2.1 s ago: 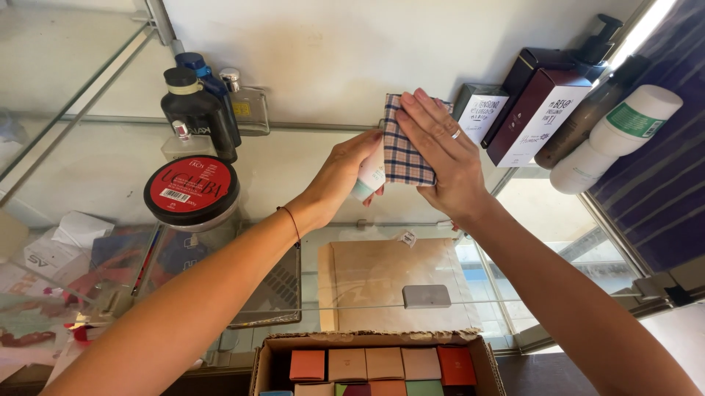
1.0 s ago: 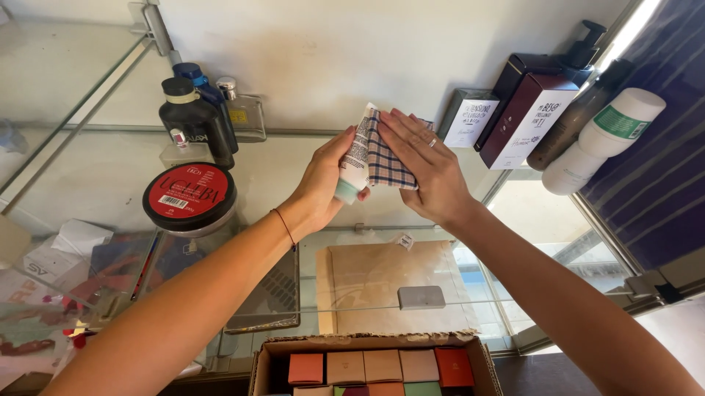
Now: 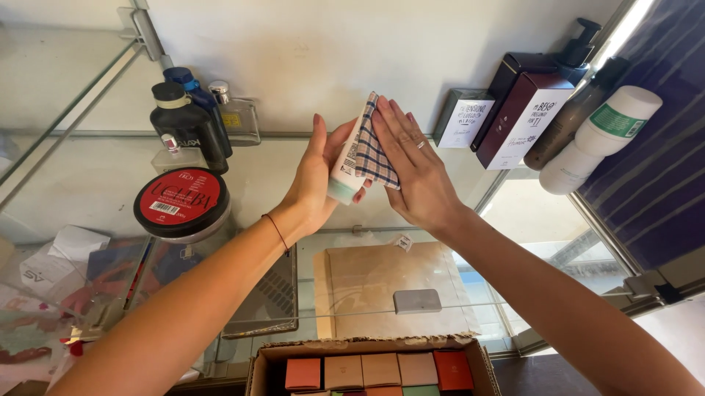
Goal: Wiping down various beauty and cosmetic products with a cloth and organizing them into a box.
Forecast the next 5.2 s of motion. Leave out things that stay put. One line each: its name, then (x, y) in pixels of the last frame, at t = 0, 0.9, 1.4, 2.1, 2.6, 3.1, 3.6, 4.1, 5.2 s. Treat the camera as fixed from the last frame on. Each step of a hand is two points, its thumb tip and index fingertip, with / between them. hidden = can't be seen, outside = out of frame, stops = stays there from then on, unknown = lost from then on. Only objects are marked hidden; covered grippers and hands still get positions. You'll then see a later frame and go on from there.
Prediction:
checkered cloth: (374, 148) (391, 144) (362, 164) (403, 155) (398, 157) (409, 170) (406, 171) (384, 210) (384, 210)
white tube with mint cap: (351, 156) (325, 128) (312, 123) (367, 143) (407, 190) (388, 167) (379, 151) (373, 139) (608, 186)
left hand: (316, 115)/(371, 119) (344, 124)/(321, 114) (339, 116)/(337, 111) (390, 168)/(374, 108) (390, 195)/(427, 164) (389, 187)/(401, 138) (390, 181)/(386, 125) (381, 174)/(359, 114) (380, 171)/(380, 141)
right hand: (376, 161)/(370, 116) (394, 154)/(385, 116) (373, 170)/(348, 145) (397, 135)/(381, 141) (397, 150)/(387, 158) (395, 140)/(388, 159) (389, 143)/(391, 149) (443, 108)/(405, 106) (646, 158)/(635, 149)

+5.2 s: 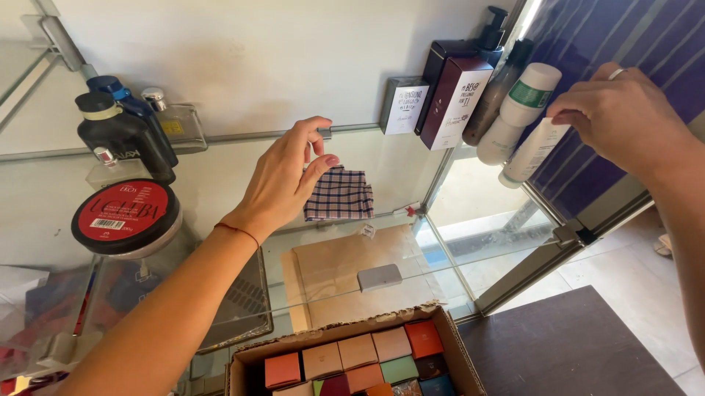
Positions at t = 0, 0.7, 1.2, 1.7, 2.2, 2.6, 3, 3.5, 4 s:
checkered cloth: (339, 195) (339, 195) (339, 195) (339, 195) (339, 195) (339, 195) (339, 195) (339, 195) (345, 123)
white tube with mint cap: hidden hidden hidden hidden outside (406, 307) (330, 192) (289, 145) (291, 144)
left hand: (332, 157)/(328, 129) (332, 154)/(325, 136) (326, 147)/(320, 137) (332, 163)/(318, 150) (318, 156)/(308, 150) (333, 167)/(326, 164) (303, 140)/(362, 205) (264, 123)/(304, 135) (270, 128)/(306, 134)
right hand: (560, 122)/(551, 115) (558, 117)/(553, 108) (430, 357)/(442, 352) outside outside (421, 268)/(408, 258) (351, 147)/(347, 138) (336, 238)/(325, 202) (347, 131)/(347, 124)

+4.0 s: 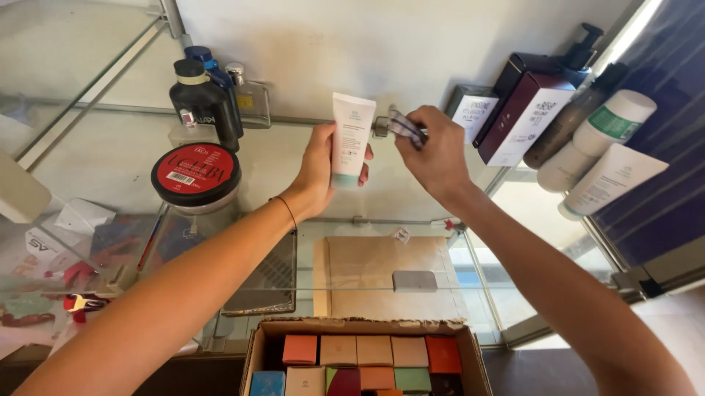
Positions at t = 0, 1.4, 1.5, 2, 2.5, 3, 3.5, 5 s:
checkered cloth: (405, 128) (393, 131) (393, 130) (391, 129) (389, 137) (368, 159) (382, 151) (391, 133)
white tube with mint cap: (350, 140) (360, 144) (362, 150) (358, 146) (351, 132) (342, 121) (356, 138) (364, 166)
left hand: (334, 120)/(366, 132) (347, 124)/(370, 130) (352, 127)/(375, 134) (347, 126)/(370, 133) (331, 112)/(354, 119) (319, 113)/(344, 119) (345, 115)/(365, 131) (340, 114)/(387, 144)
right hand: (405, 135)/(407, 128) (401, 146)/(376, 124) (402, 148)/(373, 125) (407, 152)/(370, 126) (398, 158)/(367, 138) (369, 175)/(342, 166) (377, 172)/(351, 152) (399, 157)/(367, 131)

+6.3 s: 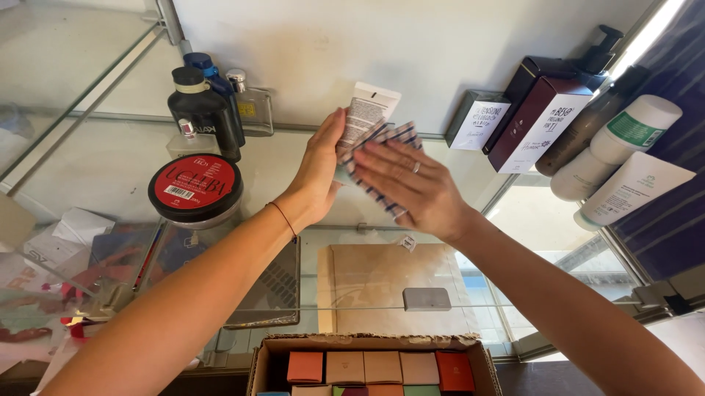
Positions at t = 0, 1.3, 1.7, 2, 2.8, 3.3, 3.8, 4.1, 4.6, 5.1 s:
checkered cloth: (382, 165) (396, 135) (415, 131) (394, 148) (415, 172) (421, 187) (409, 165) (410, 169) (384, 217) (381, 225)
white tube with mint cap: (362, 130) (365, 160) (329, 102) (334, 94) (390, 135) (410, 168) (379, 132) (379, 136) (359, 113) (404, 142)
left hand: (335, 110)/(352, 112) (339, 113)/(373, 130) (339, 105)/(338, 95) (355, 112)/(336, 94) (398, 167)/(379, 119) (398, 173)/(413, 148) (391, 151)/(366, 125) (392, 155)/(372, 125) (386, 137)/(350, 100) (400, 169)/(388, 133)
right hand: (386, 206)/(355, 171) (401, 159)/(375, 125) (423, 147)/(402, 111) (397, 177)/(368, 142) (408, 151)/(398, 155) (403, 153)/(392, 164) (407, 142)/(410, 139) (403, 143)/(403, 139) (375, 178)/(385, 129) (396, 183)/(379, 156)

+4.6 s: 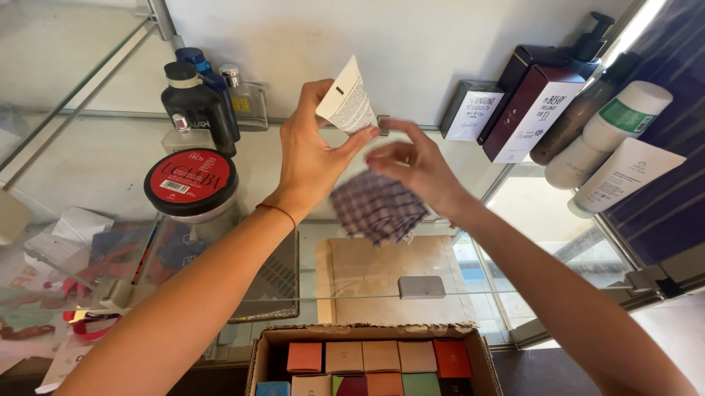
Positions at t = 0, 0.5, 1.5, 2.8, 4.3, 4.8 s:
white tube with mint cap: (348, 101) (387, 127) (639, 207) (636, 197) stops
dark purple carton with violet square: hidden hidden hidden hidden (340, 380) (405, 155)
left hand: (378, 127)/(341, 90) (392, 158)/(380, 122) (365, 141)/(360, 130) (363, 138)/(359, 131) (360, 144)/(356, 140) (358, 147)/(364, 175)
right hand: (369, 168)/(378, 120) (389, 173)/(372, 146) (580, 222)/outside (578, 216)/(690, 186) (326, 392)/(313, 334) (429, 125)/(412, 128)

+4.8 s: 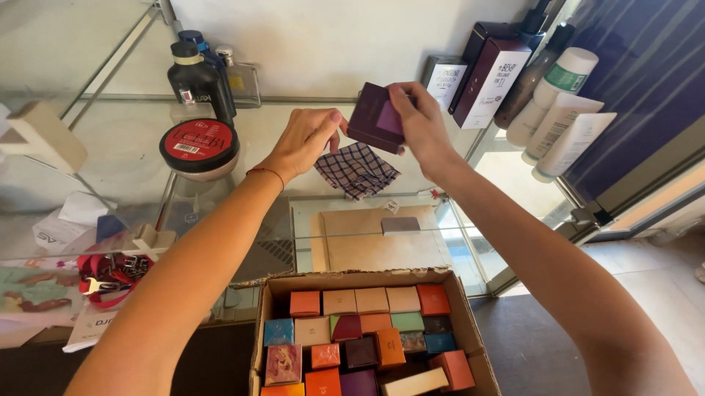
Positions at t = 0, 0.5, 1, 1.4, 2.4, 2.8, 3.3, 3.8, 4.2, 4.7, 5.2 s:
checkered cloth: (357, 171) (357, 171) (368, 105) (368, 93) (344, 134) (363, 104) (338, 121) (376, 81) (370, 103) (392, 76) (375, 95)
dark purple carton with violet square: (379, 118) (325, 105) (318, 106) (343, 117) (327, 101) (337, 110) (338, 106) (339, 101) (339, 93) (350, 100) (343, 103)
left hand: (338, 112)/(345, 139) (319, 82)/(320, 95) (302, 69)/(318, 88) (317, 78)/(349, 101) (289, 75)/(333, 90) (323, 71)/(354, 90) (356, 119)/(349, 104) (357, 112)/(349, 83) (361, 102)/(346, 70) (355, 119)/(342, 79) (352, 116)/(340, 84)
right hand: (397, 89)/(383, 94) (340, 178)/(350, 120) (377, 118)/(380, 115) (378, 109)/(372, 91) (375, 143)/(337, 126) (390, 120)/(360, 92) (361, 130)/(333, 104) (381, 114)/(376, 130) (354, 112)/(345, 113) (384, 104)/(386, 120) (381, 114)/(368, 100)

